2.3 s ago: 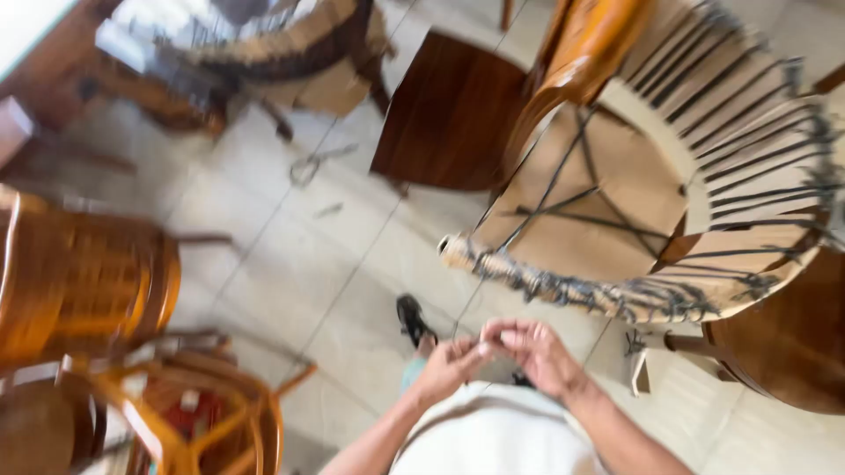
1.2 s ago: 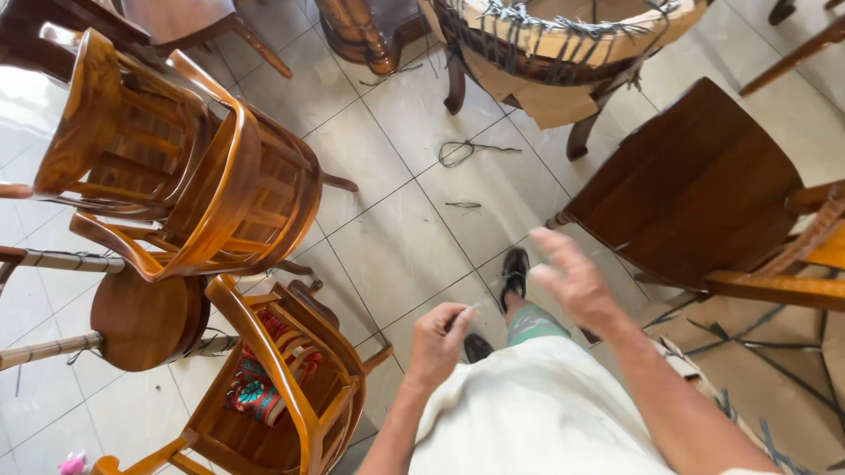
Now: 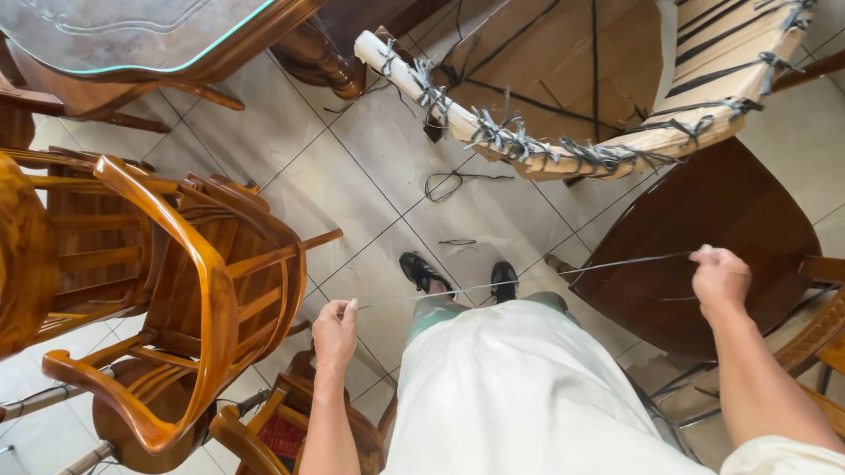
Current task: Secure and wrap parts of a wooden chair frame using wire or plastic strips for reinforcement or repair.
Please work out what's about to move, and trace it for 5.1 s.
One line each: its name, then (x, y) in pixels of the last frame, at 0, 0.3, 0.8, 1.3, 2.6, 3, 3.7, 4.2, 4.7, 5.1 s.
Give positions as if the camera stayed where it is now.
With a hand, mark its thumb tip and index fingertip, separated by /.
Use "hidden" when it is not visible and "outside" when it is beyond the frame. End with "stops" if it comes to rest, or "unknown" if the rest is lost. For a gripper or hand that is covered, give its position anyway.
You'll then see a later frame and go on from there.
wider dark grey plastic strip: (452, 183) (452, 183) (452, 183) (452, 183) (432, 206) (483, 192) (514, 232) (467, 175) (594, 56) (500, 114)
left hand: (352, 304)/(352, 309) (362, 295)/(358, 297) (423, 313)/(398, 318) (423, 336)/(405, 334) (393, 222)/(392, 236) (351, 230)/(353, 236) (364, 214)/(362, 220) (446, 143)/(449, 159) (436, 146)/(441, 158) (422, 177)/(429, 177)
right hand: (702, 256)/(694, 256) (628, 264)/(635, 256) (465, 236)/(466, 228) (459, 197)/(463, 191) (446, 166)/(435, 135) (618, 148)/(608, 116) (665, 240)/(701, 217) (503, 143)/(496, 160) (664, 9)/(655, 20) (519, 92)/(519, 94)

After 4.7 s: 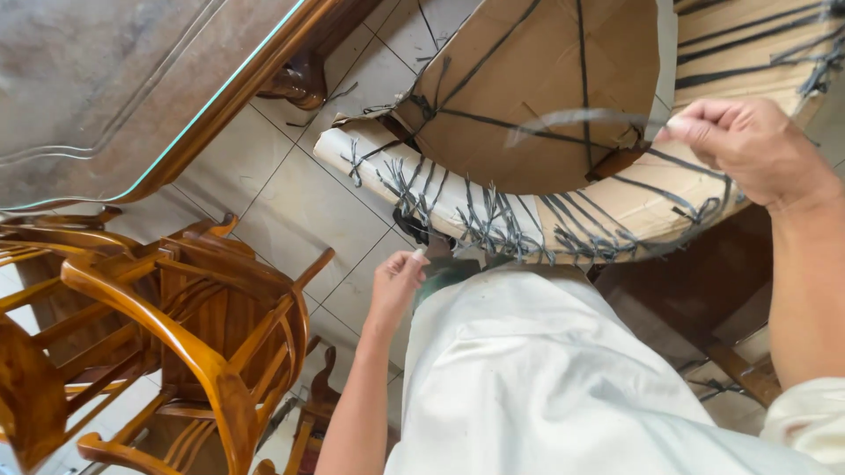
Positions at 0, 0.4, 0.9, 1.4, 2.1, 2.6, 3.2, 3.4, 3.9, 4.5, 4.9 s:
wider dark grey plastic strip: (588, 117) (482, 139) (463, 176) (468, 172) (468, 185) (453, 223) (443, 215) (445, 211) (439, 204) (440, 215) (439, 216)
left hand: (420, 255)/(428, 264) (408, 230)/(414, 224) (442, 241)/(444, 244) (415, 232)/(416, 236) (416, 274)/(416, 278) (442, 230)/(447, 225) (439, 220)/(444, 223) (437, 222)/(442, 229) (439, 217)/(447, 225) (424, 214)/(435, 223) (419, 217)/(432, 221)
right hand: (676, 129)/(664, 136) (503, 135)/(503, 135) (455, 159)/(456, 164) (488, 153)/(489, 161) (496, 179)/(496, 191) (458, 222)/(469, 229) (444, 210)/(447, 215) (440, 205)/(453, 209) (440, 219)/(422, 207) (432, 236)/(424, 235) (441, 238)/(448, 239)

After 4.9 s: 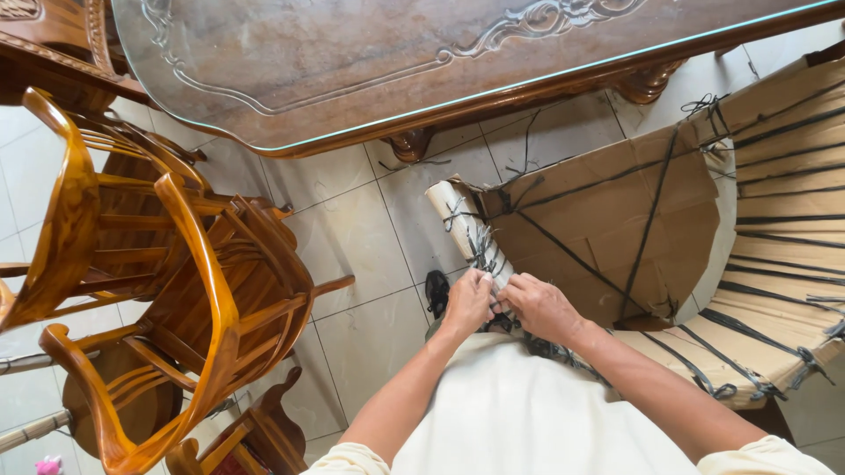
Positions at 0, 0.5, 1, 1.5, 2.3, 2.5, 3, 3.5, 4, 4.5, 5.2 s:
left hand: (486, 276)/(493, 285) (507, 306)/(491, 303) (488, 305)/(479, 306) (485, 305)/(482, 311) (508, 288)/(510, 284) (507, 289)/(510, 284) (497, 278)/(496, 277) (500, 276)/(498, 278) (499, 285)/(490, 265) (499, 289)/(486, 265) (471, 299)/(471, 296)
right hand: (505, 299)/(511, 301) (502, 297)/(508, 299) (507, 281)/(511, 279) (523, 272)/(529, 275) (522, 273)/(516, 275) (512, 280)/(502, 274) (507, 289)/(503, 287) (509, 290)/(504, 287) (508, 284)/(508, 285) (508, 274)/(505, 273) (509, 274)/(500, 266)

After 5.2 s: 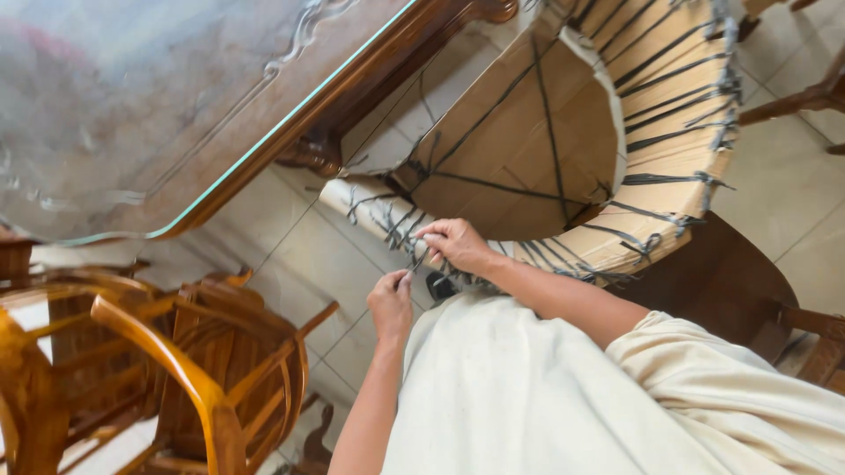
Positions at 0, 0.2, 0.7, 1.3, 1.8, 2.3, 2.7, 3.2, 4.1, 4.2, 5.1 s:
wider dark grey plastic strip: (419, 259) (426, 253) (434, 244) (447, 235) (436, 232) (443, 236) (447, 234) (430, 239) (429, 243) (426, 242) (437, 244)
left hand: (409, 277)/(409, 274) (408, 270)/(412, 274) (416, 264)/(420, 273) (424, 248)/(430, 258) (426, 245)/(428, 241) (434, 245)/(435, 240) (435, 245)/(434, 241) (424, 245)/(412, 238) (424, 255)/(405, 237) (423, 256)/(405, 238) (422, 252)/(422, 250)
right hand: (429, 238)/(419, 235) (432, 222)/(429, 224) (441, 207)/(439, 213) (454, 216)/(451, 220) (431, 228)/(429, 229) (430, 228)/(418, 226) (431, 232)/(429, 233) (429, 247)/(427, 241) (422, 247)/(416, 248) (423, 250)/(418, 248) (432, 245)/(437, 252)

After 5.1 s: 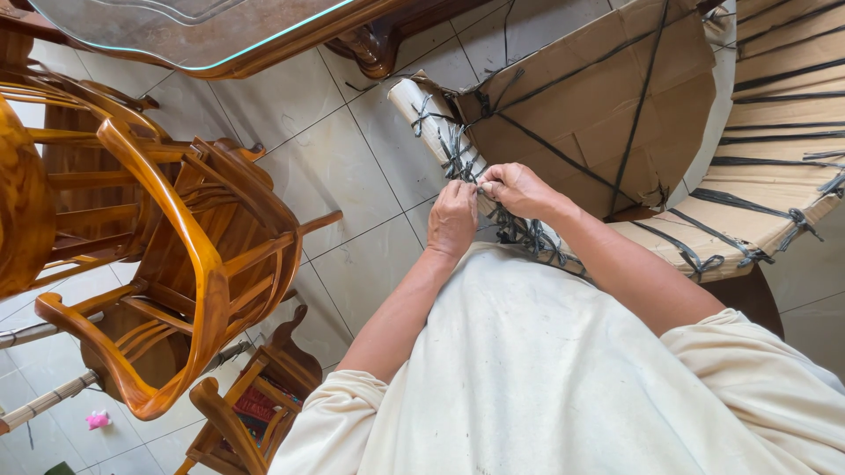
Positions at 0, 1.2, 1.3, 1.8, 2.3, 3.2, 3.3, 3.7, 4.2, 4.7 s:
left hand: (473, 192)/(475, 190) (471, 212)/(466, 210) (479, 217)/(470, 220) (442, 251)/(434, 250) (389, 256)/(381, 254) (421, 371)/(413, 347) (421, 380)/(412, 354) (389, 400)/(378, 380) (397, 398)/(381, 371) (373, 410)/(365, 395)
right hand: (485, 189)/(488, 197) (508, 183)/(506, 179) (527, 185)/(523, 176) (611, 251)/(606, 239) (536, 376)/(540, 362) (494, 436)/(497, 421) (490, 438)/(489, 424) (471, 421)/(475, 407) (458, 364)/(466, 345) (463, 273)/(473, 256)

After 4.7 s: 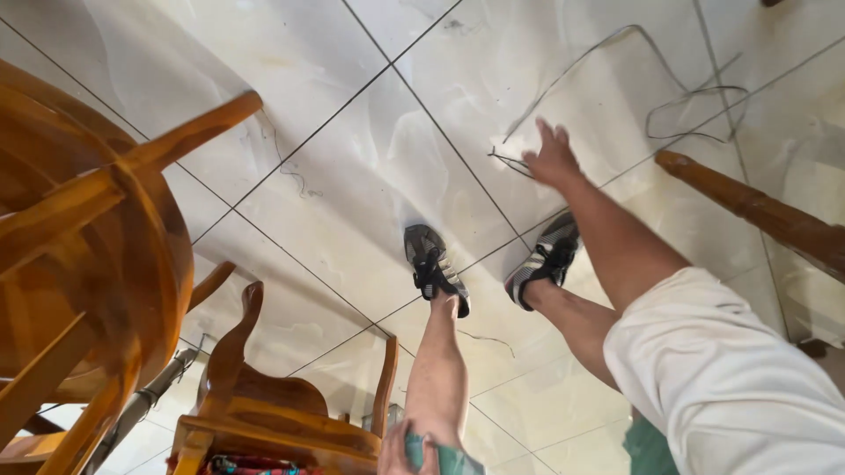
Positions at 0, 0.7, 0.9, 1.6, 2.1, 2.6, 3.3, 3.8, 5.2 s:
thin grey plastic strip: (650, 42) (605, 117) (570, 185) hidden hidden hidden hidden hidden hidden
left hand: (428, 440)/(406, 419) (435, 409)/(413, 400) (471, 384)/(466, 368) unknown
right hand: (529, 157)/(542, 118) (498, 227)/(501, 186) (546, 409)/(515, 350) outside/(838, 458) unknown

